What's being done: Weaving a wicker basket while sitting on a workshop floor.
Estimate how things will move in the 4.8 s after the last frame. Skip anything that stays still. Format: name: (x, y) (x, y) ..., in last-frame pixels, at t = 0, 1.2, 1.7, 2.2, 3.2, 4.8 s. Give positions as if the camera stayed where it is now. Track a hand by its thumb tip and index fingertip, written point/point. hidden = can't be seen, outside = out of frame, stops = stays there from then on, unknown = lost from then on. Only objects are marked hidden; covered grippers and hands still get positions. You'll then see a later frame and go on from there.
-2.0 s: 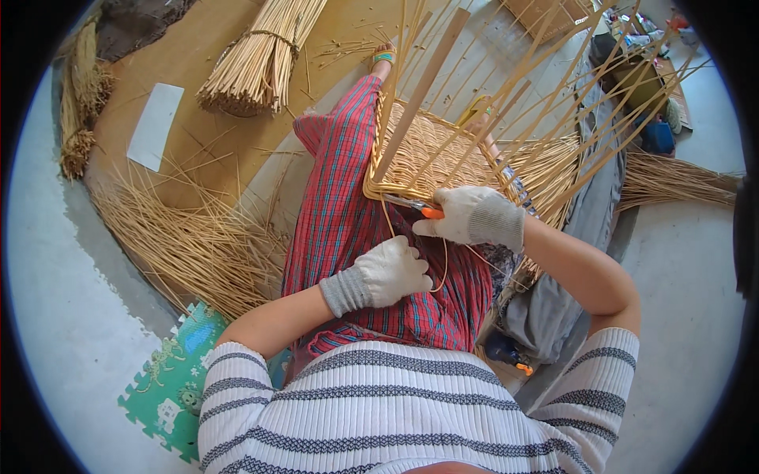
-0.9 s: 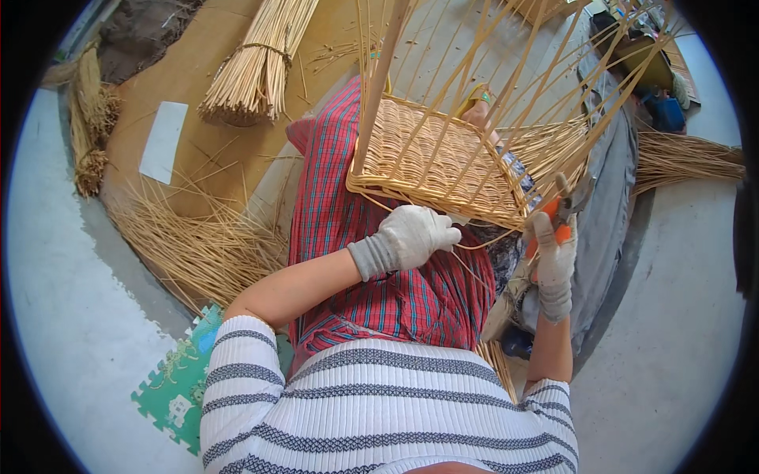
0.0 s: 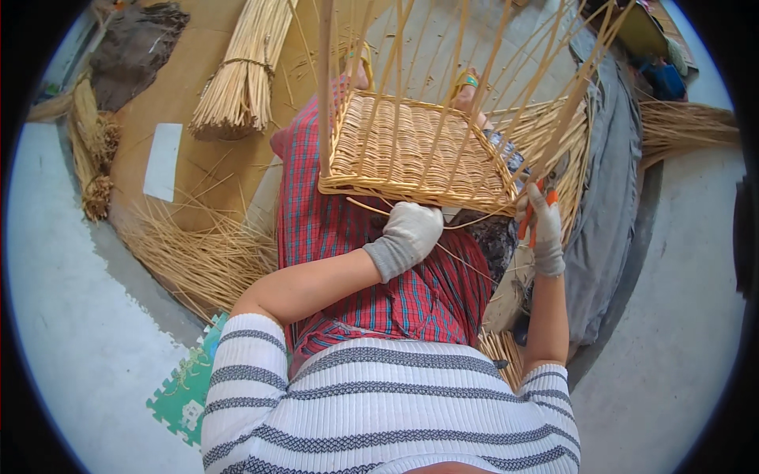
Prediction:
unfinished wicker basket with long upright stakes: (415, 150) (415, 145) (419, 143) (406, 147) (380, 113) (387, 133)
orange-handled pruning shears: (542, 199) (437, 209) (401, 194) (544, 233) hidden (453, 271)
thin wicker strand offcuts: (427, 228) (398, 304) (370, 309) hidden hidden hidden
left hand: (428, 225)/(423, 222) (393, 310)/(388, 299) (364, 310)/(369, 297) (196, 282)/(188, 284) (495, 151)/(520, 127) (218, 142)/(212, 117)
right hand: (533, 185)/(524, 182) (450, 217)/(464, 180) (416, 210)/(428, 173) (518, 223)/(534, 220) (515, 222)/(518, 216) (501, 213)/(498, 187)

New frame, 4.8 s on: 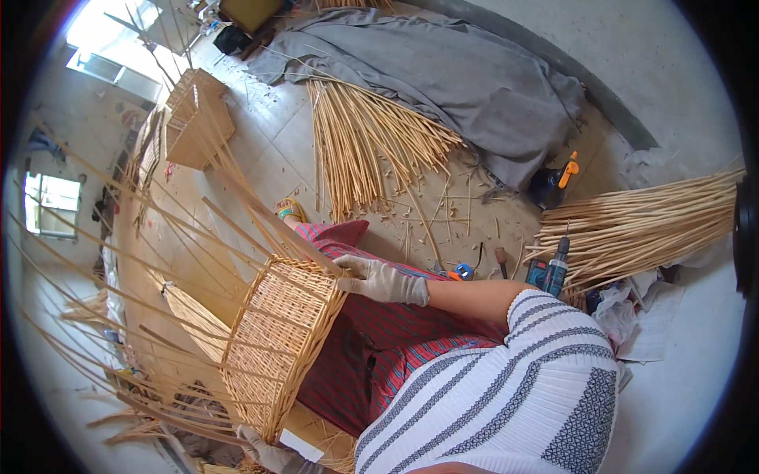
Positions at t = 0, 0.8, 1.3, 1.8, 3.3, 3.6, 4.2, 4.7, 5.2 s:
unfinished wicker basket with long upright stakes: (275, 344) (270, 314) (261, 299) stops
left hand: (244, 430)/(237, 425) (235, 369)/(245, 367) (216, 336)/(208, 332) (307, 304)/(304, 281) (285, 303)/(290, 284) (282, 300)/(287, 284) (280, 303)/(286, 287) stops
right hand: (337, 283)/(327, 268) (273, 282)/(268, 253) (306, 258)/(296, 245) (411, 217)/(412, 211) (367, 164)/(370, 161) (364, 168)/(375, 158) (369, 179)/(377, 179) (369, 181)/(380, 174) (405, 157)/(404, 142)

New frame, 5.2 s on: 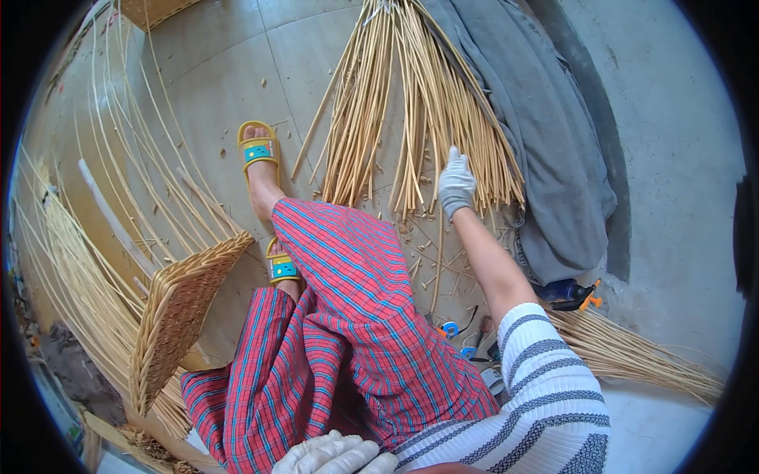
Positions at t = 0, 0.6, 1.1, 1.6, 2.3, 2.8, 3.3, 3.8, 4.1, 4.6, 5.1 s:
thick bunch of long willow rods: (427, 107) (386, 111) (392, 113) (402, 117) (388, 119) (385, 118) (391, 123) (394, 123) (385, 122) (378, 123) (372, 122)
left hand: outside/(386, 457) outside/(385, 458) (338, 472)/(345, 438) (308, 417)/(327, 394) (356, 198)/(349, 177) (348, 195)/(346, 179) (357, 198)/(345, 178) (360, 197)/(346, 183) (363, 201)/(358, 190) (335, 185)/(328, 180) (346, 189)/(342, 188)
right hand: (449, 168)/(457, 148) (361, 157)/(356, 150) (372, 166)/(378, 156) (373, 168)/(390, 159) (372, 175)/(377, 174) (359, 174)/(370, 176) (369, 178)/(369, 174) (372, 174)/(369, 176) (359, 172)/(360, 173) (352, 171)/(353, 168) (348, 174)/(350, 174)

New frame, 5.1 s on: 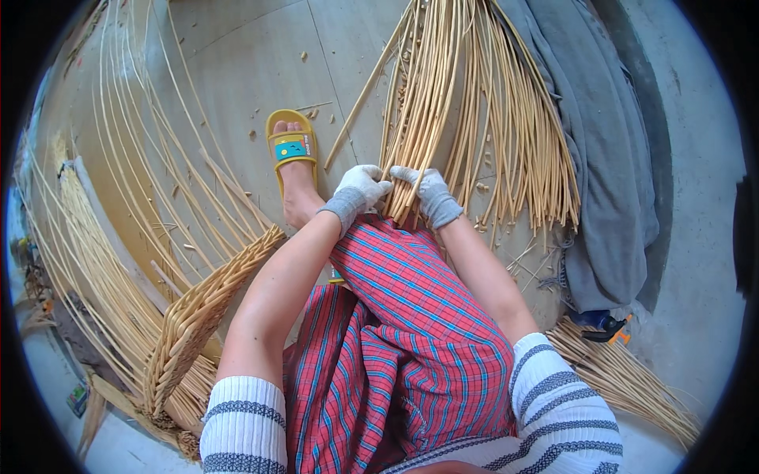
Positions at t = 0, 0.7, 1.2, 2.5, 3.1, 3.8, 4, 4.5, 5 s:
thick bunch of long willow rods: (425, 113) (427, 116) (433, 117) (461, 95) (458, 102) (377, 63) (356, 39) (395, 58) (466, 339)
left hand: (388, 186)/(384, 183) (355, 162)/(343, 157) (408, 203)/(400, 187) (467, 173)/(467, 177) (475, 192)/(468, 191) (344, 159)/(340, 154) (300, 136)/(293, 130) (379, 169)/(367, 176) outside
right hand: (393, 170)/(395, 169) (397, 172)/(400, 170) (411, 172)/(406, 171) (477, 179)/(487, 152) (459, 190)/(456, 176) (464, 202)/(473, 177) (481, 203)/(486, 178) (476, 198)/(482, 171) (469, 192)/(474, 165)

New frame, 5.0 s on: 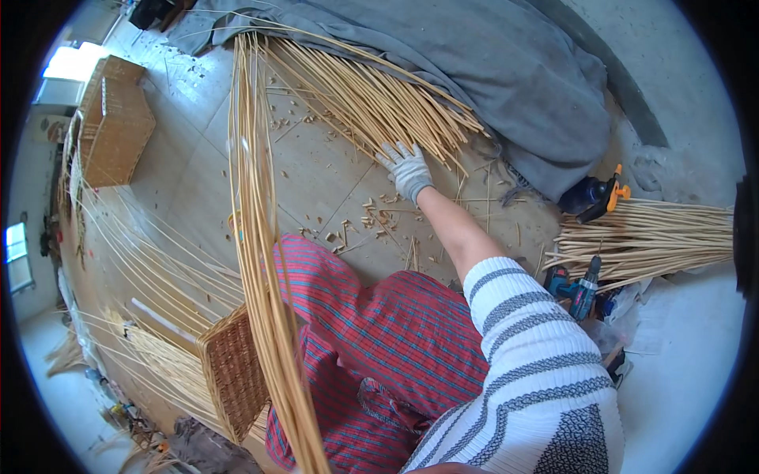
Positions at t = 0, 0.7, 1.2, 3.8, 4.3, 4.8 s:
thick bunch of long willow rods: (261, 278) (289, 291) (300, 311) stops
small handful of willow rods: hidden hidden hidden (338, 167) (356, 154) (360, 154)
left hand: (318, 461)/(323, 451) (313, 459)/(310, 443) (312, 470)/(301, 452) unknown
right hand: (389, 174)/(379, 153) (423, 154)/(428, 144) (393, 201)/(390, 175) (355, 204)/(368, 205) (370, 195)/(379, 194) (364, 194)/(361, 197)

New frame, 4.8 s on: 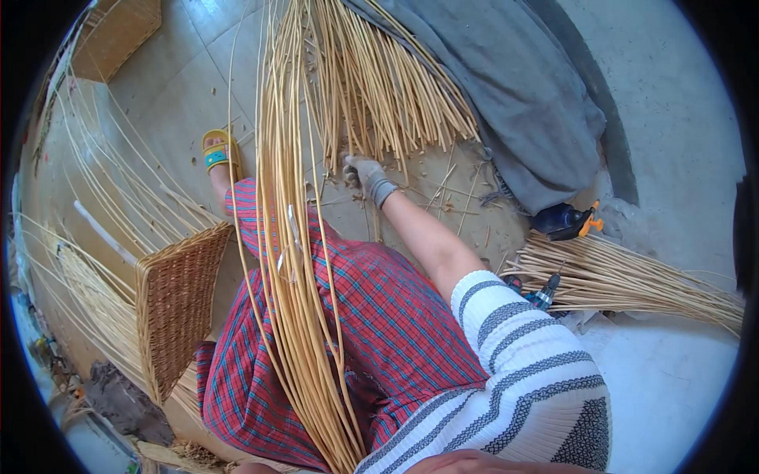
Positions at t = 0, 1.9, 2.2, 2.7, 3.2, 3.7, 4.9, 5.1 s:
small handful of willow rods: (352, 118) (367, 87) (346, 87) (328, 87) (391, 141) (363, 260) outside (217, 381)
right hand: (344, 159)/(339, 161) (364, 125)/(373, 125) (343, 135)/(339, 140) (325, 133)/(335, 132) (430, 236)/(423, 261) (414, 359)/(390, 357) (377, 174)/(376, 162) (409, 161)/(408, 150)

